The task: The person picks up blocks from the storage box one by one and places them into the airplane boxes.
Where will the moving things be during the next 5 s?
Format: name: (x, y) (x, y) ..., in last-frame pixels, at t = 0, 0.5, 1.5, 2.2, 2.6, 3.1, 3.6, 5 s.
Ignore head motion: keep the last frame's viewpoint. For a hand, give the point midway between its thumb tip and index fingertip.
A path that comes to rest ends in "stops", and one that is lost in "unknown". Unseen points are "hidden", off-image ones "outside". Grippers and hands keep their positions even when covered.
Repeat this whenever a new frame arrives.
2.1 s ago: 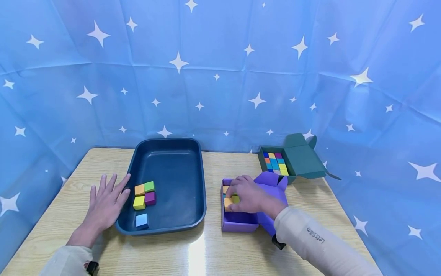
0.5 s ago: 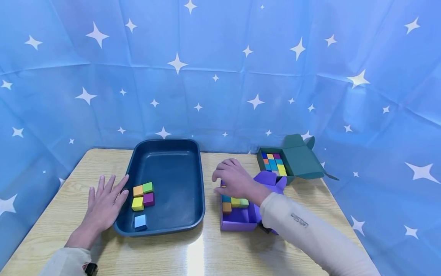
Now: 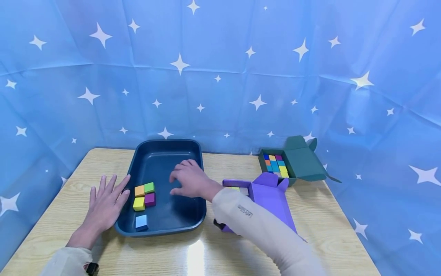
purple block: (150, 199) (150, 199) (149, 200) (159, 186) (177, 180) (206, 175) (225, 179) (239, 206)
right hand: (176, 189) (153, 199) (153, 201) (162, 189) (181, 181) (211, 177) (228, 181) (243, 208)

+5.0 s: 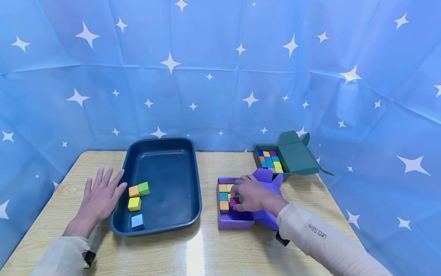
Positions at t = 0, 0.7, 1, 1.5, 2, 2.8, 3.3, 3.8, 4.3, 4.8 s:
green block: (144, 189) (144, 189) (144, 189) (144, 189) (144, 189) (144, 189) (143, 188) (143, 187) (148, 183) (165, 176)
right hand: (238, 205) (237, 207) (236, 207) (225, 191) (184, 183) (150, 187) (148, 187) (148, 188) (154, 184) (171, 176)

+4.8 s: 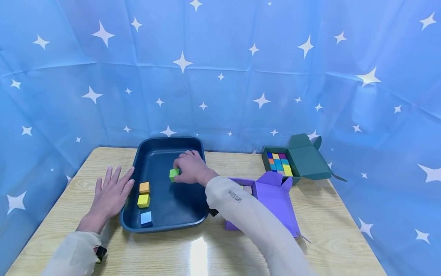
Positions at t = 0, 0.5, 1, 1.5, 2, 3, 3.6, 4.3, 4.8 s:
green block: (174, 175) (205, 171) (231, 179) (248, 195) (249, 203) (250, 206) stops
right hand: (180, 175) (210, 171) (235, 179) (252, 196) (255, 205) (257, 208) (220, 187) (166, 188) (153, 185)

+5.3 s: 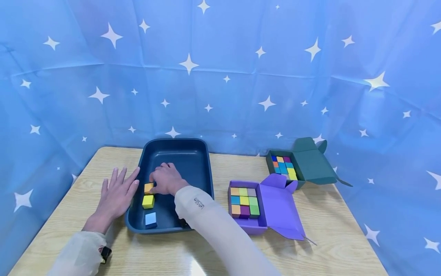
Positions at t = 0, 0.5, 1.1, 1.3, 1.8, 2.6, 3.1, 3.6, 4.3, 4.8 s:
orange block: (149, 189) (150, 188) (173, 179) (184, 177) (223, 179) (240, 210) (239, 215) stops
right hand: (154, 188) (156, 189) (179, 178) (191, 176) (229, 179) (246, 211) (245, 217) (243, 218) (242, 216) (226, 198)

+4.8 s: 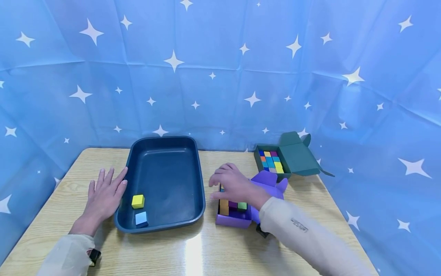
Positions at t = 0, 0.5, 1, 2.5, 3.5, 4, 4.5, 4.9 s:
yellow block: (138, 202) (138, 202) (138, 202) (155, 190) (224, 178) (235, 199) (235, 208) (233, 210)
right hand: (214, 193) (166, 196) (145, 199) (160, 191) (228, 179) (240, 199) (238, 209) (238, 212)

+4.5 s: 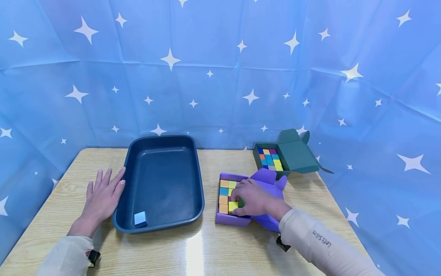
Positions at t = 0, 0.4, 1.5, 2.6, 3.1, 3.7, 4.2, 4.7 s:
light blue block: (140, 219) (140, 219) (140, 219) (140, 219) (140, 219) (142, 215) (143, 211) (160, 197)
right hand: (237, 208) (237, 210) (237, 206) (170, 198) (150, 214) (146, 221) (148, 214) (165, 197)

